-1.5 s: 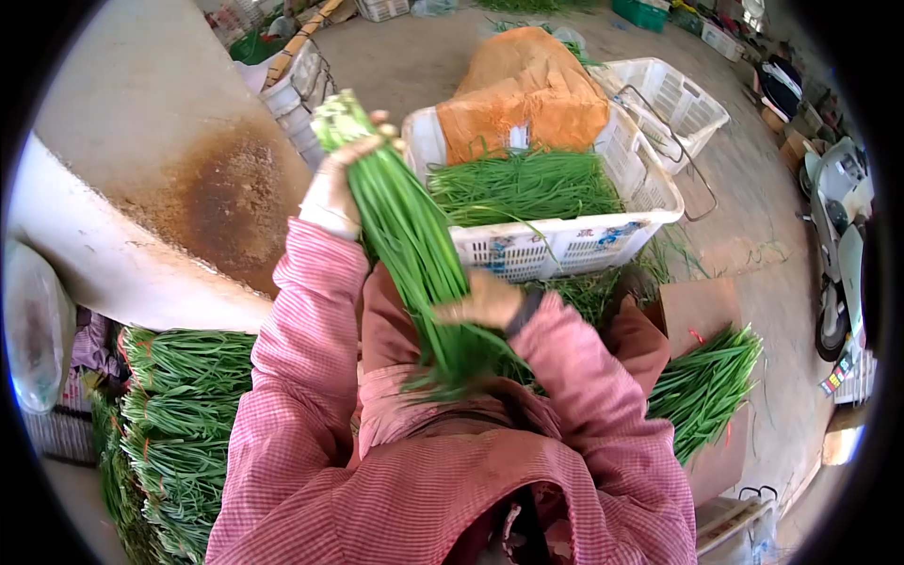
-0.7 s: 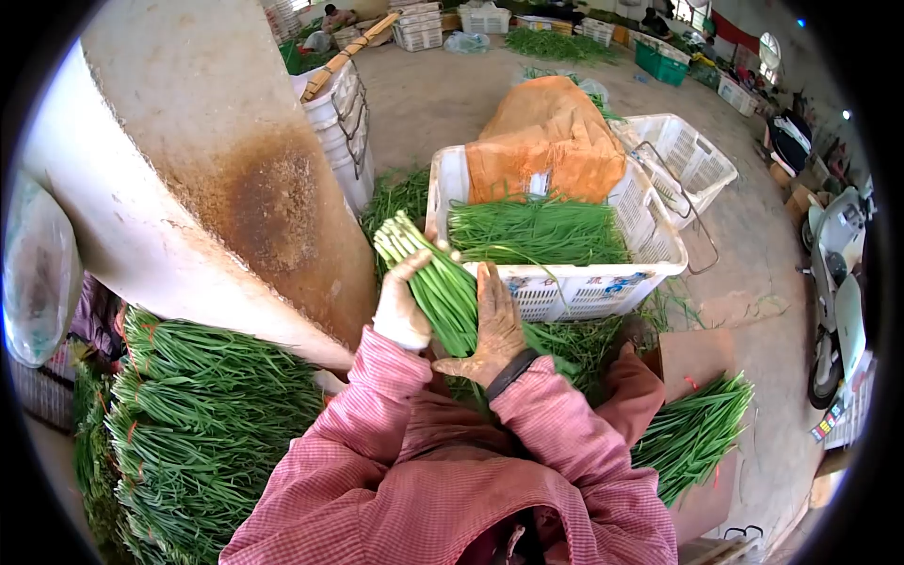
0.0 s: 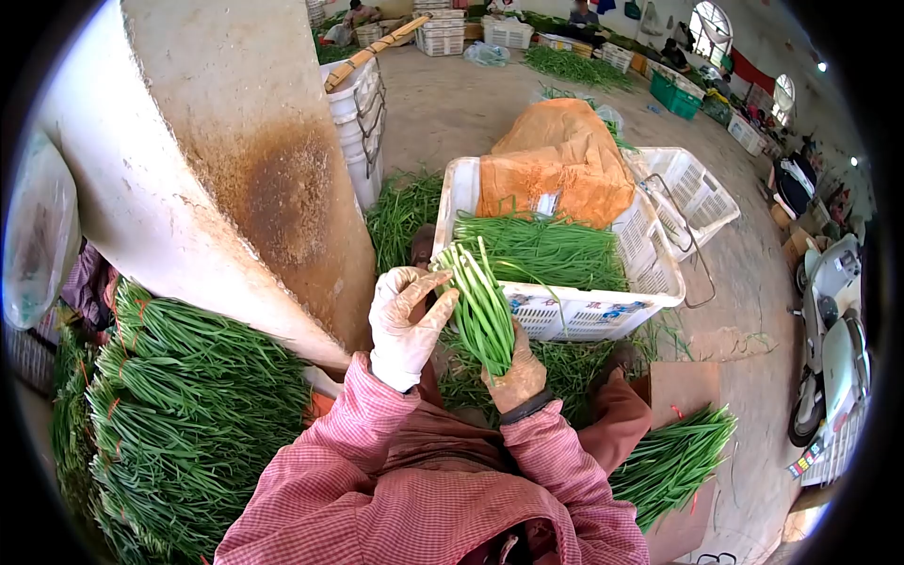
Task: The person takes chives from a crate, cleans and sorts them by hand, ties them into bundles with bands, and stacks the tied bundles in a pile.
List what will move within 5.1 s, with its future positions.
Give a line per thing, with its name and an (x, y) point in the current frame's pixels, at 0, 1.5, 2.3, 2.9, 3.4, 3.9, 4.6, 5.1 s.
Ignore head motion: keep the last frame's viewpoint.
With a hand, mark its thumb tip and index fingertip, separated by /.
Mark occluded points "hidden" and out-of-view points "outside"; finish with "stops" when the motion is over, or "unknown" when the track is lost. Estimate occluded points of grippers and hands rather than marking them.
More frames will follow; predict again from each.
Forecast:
small handful of green chives: (484, 322) (523, 362) (512, 360) (512, 362) (520, 373) (566, 383) (466, 335) (456, 311)
left hand: (445, 297)/(444, 278) (494, 323)/(492, 306) (468, 319)/(467, 306) (478, 330)/(478, 318) (447, 297)/(442, 298) (420, 316)/(399, 287) (393, 239)/(389, 234) (401, 236)/(395, 225)
right hand: (484, 355)/(500, 316) (514, 406)/(515, 373) (512, 395)/(517, 366) (517, 393)/(516, 366) (521, 418)/(514, 394) (567, 423)/(535, 384) (543, 454)/(539, 436) (563, 375)/(569, 355)

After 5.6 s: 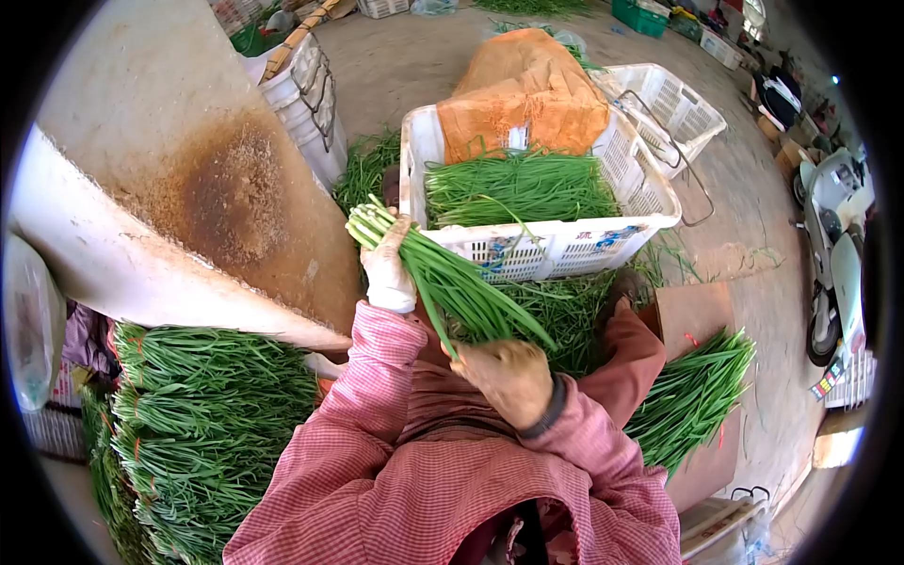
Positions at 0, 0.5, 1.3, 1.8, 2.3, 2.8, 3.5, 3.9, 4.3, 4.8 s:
small handful of green chives: (445, 280) (356, 246) (569, 345) (764, 418) hidden hidden hidden hidden hidden hidden
left hand: (404, 220)/(391, 211) (285, 221)/(274, 218) (580, 263)/(587, 267) (690, 275)/(686, 275) (730, 381)/(716, 332) (718, 401)/(708, 352) (705, 405)/(708, 350) (701, 414)/(704, 356) (697, 412)/(701, 357) (692, 409)/(699, 357)
right hand: (458, 372)/(454, 347) (576, 344)/(651, 261) (554, 374)/(588, 328) (760, 403)/(767, 396) (729, 380)/(741, 396) (722, 402)/(714, 384) (715, 422)/(709, 428) (710, 399)/(707, 399) (738, 396)/(750, 385) (713, 394)/(719, 391)

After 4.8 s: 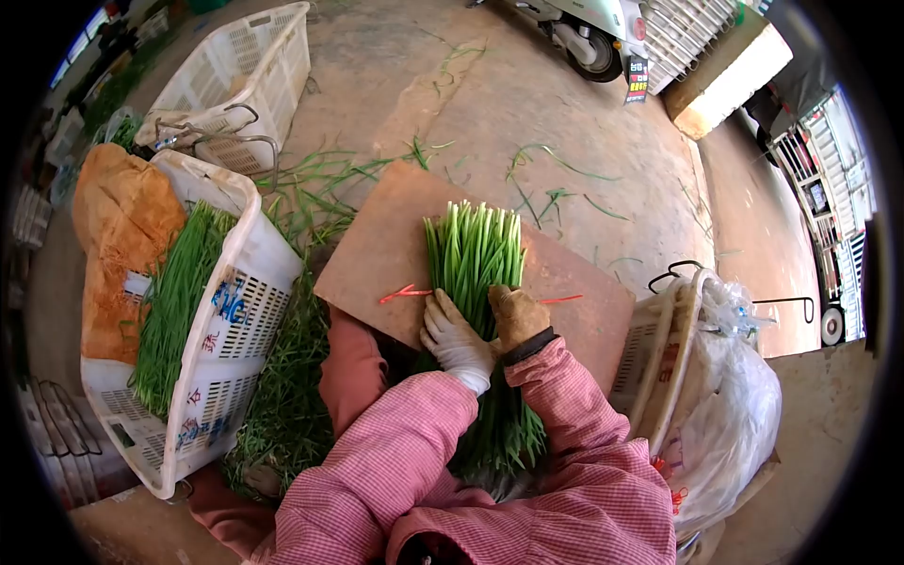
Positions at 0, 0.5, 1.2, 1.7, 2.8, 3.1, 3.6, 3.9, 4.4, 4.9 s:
large bundle of green chives: (483, 332) (487, 333) (481, 330) (481, 330) (478, 329) (475, 336) (470, 330) (450, 338) (442, 347) (464, 346)
red tie band: (407, 294) (407, 294) (408, 295) (403, 272) (434, 259) (441, 262) (454, 268) (453, 275) (452, 287) (451, 299)
left hand: (495, 335)/(434, 292) (502, 335)/(434, 291) (421, 308)/(395, 302) (413, 279)/(406, 279) (440, 268)/(438, 267) (442, 274)/(438, 269) (445, 271)/(443, 264) (439, 284)/(437, 279) (452, 305)/(445, 301) (458, 282)/(425, 272)
right hand: (494, 316)/(499, 302) (513, 475)/(502, 471) (549, 270)/(543, 272) (565, 265)/(556, 260) (461, 268)/(461, 264) (460, 268)/(460, 266) (464, 274)/(457, 256) (434, 305)/(440, 272) (448, 307)/(452, 302) (483, 299)/(474, 298)

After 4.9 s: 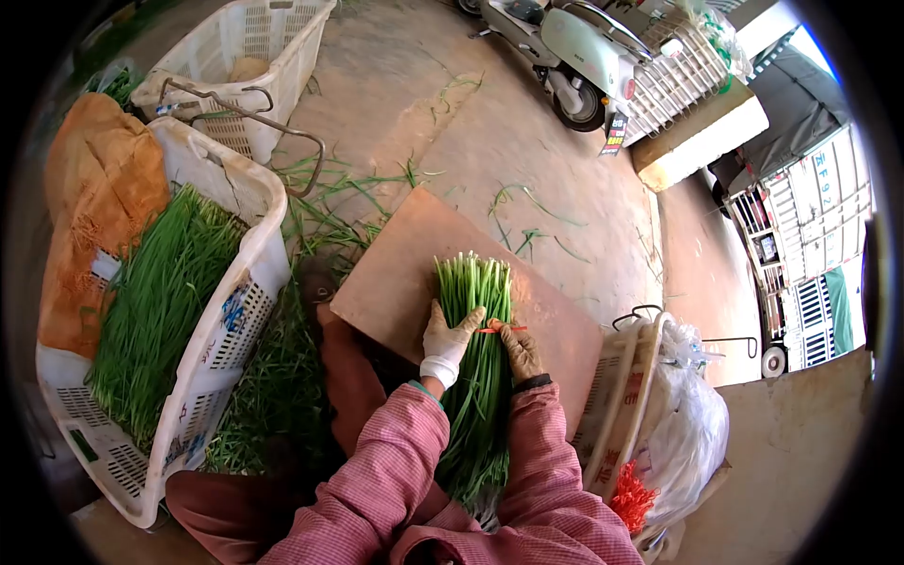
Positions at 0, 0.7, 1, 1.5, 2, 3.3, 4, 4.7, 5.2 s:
large bundle of green chives: (476, 370) (579, 368) (561, 357) (522, 309) (491, 320) (508, 323) (503, 323) (513, 322) (513, 316)
red tie band: (490, 329) (511, 340) (505, 349) (457, 306) (437, 331) (452, 339) (450, 344) (449, 333) (391, 382)
left hand: (481, 313)/(437, 299) (516, 348)/(562, 335) (532, 355)/(565, 362) (513, 323)/(543, 318) (432, 359)/(424, 265) (435, 375)/(413, 285) (427, 383)/(414, 324) (435, 351)/(432, 308) (439, 348)/(425, 339)
right hand: (501, 329)/(490, 327) (512, 319)/(520, 329) (496, 325)/(501, 333) (450, 306)/(450, 310) (444, 361)/(442, 349) (477, 341)/(472, 331) (600, 292)/(609, 274) (486, 344)/(453, 361) (457, 243)/(448, 252)

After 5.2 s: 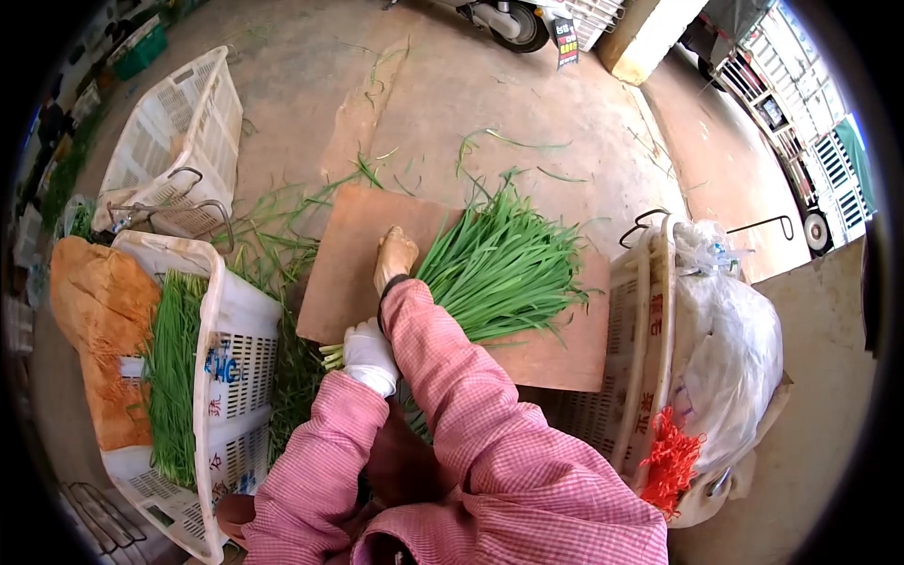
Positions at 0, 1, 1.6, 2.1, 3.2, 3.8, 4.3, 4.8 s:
large bundle of green chives: (477, 280) (226, 457) (259, 550) (295, 559) (296, 549) (297, 561) (295, 552) (295, 552)
red tie band: (343, 394) (191, 560) outside outside outside stops
left hand: (400, 341)/(387, 335) (224, 556)/(168, 546) outside outside stops
right hand: (392, 226)/(384, 240) (523, 392)/(526, 357) outside/(212, 534) (177, 483)/(179, 486) (216, 497)/(168, 487) outside (251, 564)/(237, 558) (267, 548)/(266, 548)

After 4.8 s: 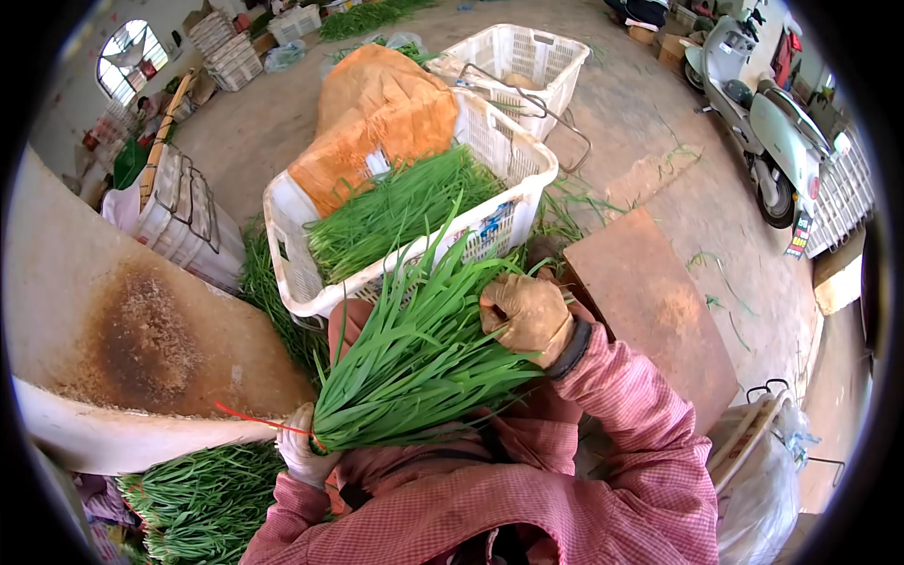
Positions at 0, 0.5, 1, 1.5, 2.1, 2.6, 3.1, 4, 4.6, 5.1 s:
large bundle of green chives: (417, 360) (420, 366) (422, 362) (413, 360) (349, 356) (370, 339) (340, 331) (280, 356) (336, 448) (331, 446)
red tie band: (315, 439) (316, 437) (316, 441) (315, 440) (340, 431) (308, 362) (276, 268) (246, 316) (336, 445) (329, 448)
left hand: (341, 439)/(311, 409) (341, 436)/(311, 408) (343, 440)/(310, 411) (339, 443)/(309, 412) (324, 426)/(332, 414) (257, 360)/(289, 343) (280, 316)/(301, 285) (258, 358)/(249, 301) (332, 482)/(329, 434) (331, 484)/(328, 432)
right hand: (499, 302)/(498, 301) (554, 339)/(524, 322) (545, 326)/(544, 310) (510, 320)/(497, 268) (528, 311)/(527, 236) (344, 388)/(314, 325) (395, 382)/(388, 334) (278, 351)/(278, 245) (367, 325)/(362, 311) (403, 301)/(415, 269)

